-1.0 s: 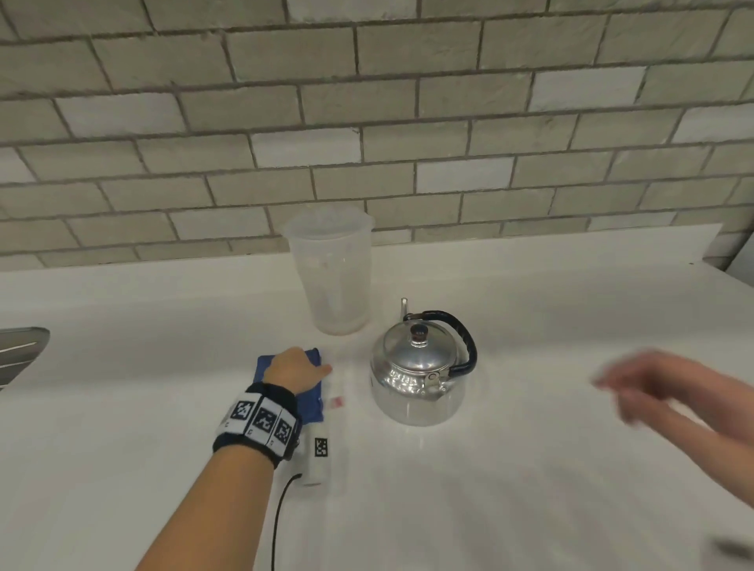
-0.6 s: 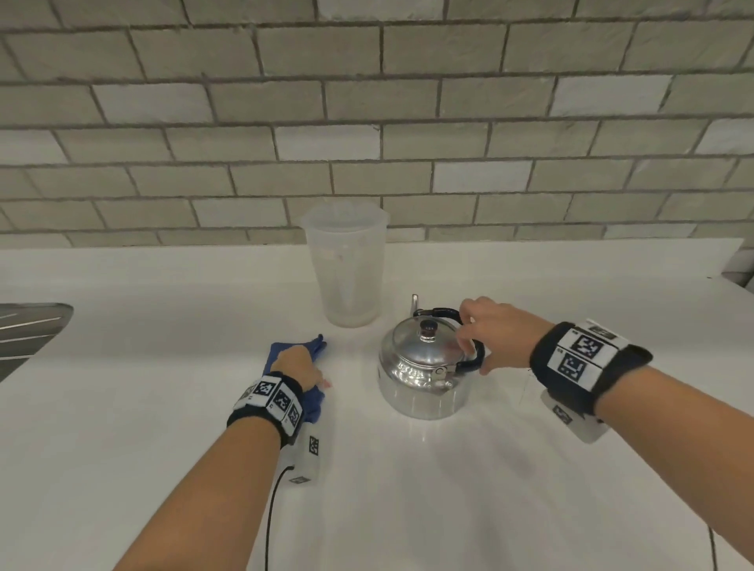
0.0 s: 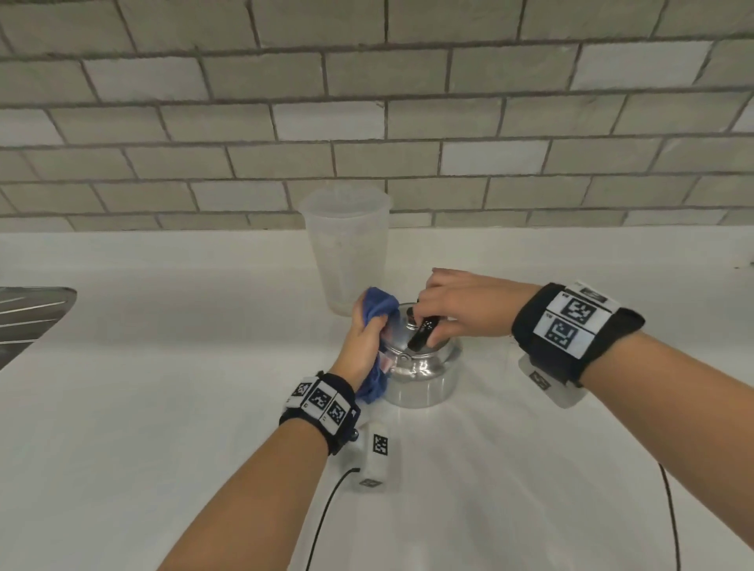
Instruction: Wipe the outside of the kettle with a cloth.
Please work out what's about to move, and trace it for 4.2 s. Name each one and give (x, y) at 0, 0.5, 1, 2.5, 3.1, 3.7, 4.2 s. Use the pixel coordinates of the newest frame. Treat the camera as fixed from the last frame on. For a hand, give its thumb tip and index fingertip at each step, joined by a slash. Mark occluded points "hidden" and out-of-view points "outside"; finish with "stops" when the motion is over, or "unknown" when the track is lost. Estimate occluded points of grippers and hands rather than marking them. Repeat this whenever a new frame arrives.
steel kettle with black handle: (418, 363) (411, 355) (424, 369) (413, 351) (416, 353) (432, 356) (432, 356)
blue cloth: (376, 341) (371, 368) (378, 351) (367, 368) (357, 345) (375, 380) (319, 385)
left hand: (386, 316)/(384, 304) (360, 324)/(377, 325) (372, 332)/(391, 332) (357, 336)/(370, 339) (360, 336)/(358, 332) (356, 331)/(370, 346) (311, 379)/(305, 335)
right hand: (422, 340)/(422, 327) (369, 308)/(393, 291) (410, 278)/(427, 295) (396, 325)/(404, 285) (386, 289)/(406, 274) (419, 277)/(436, 278) (420, 278)/(437, 279)

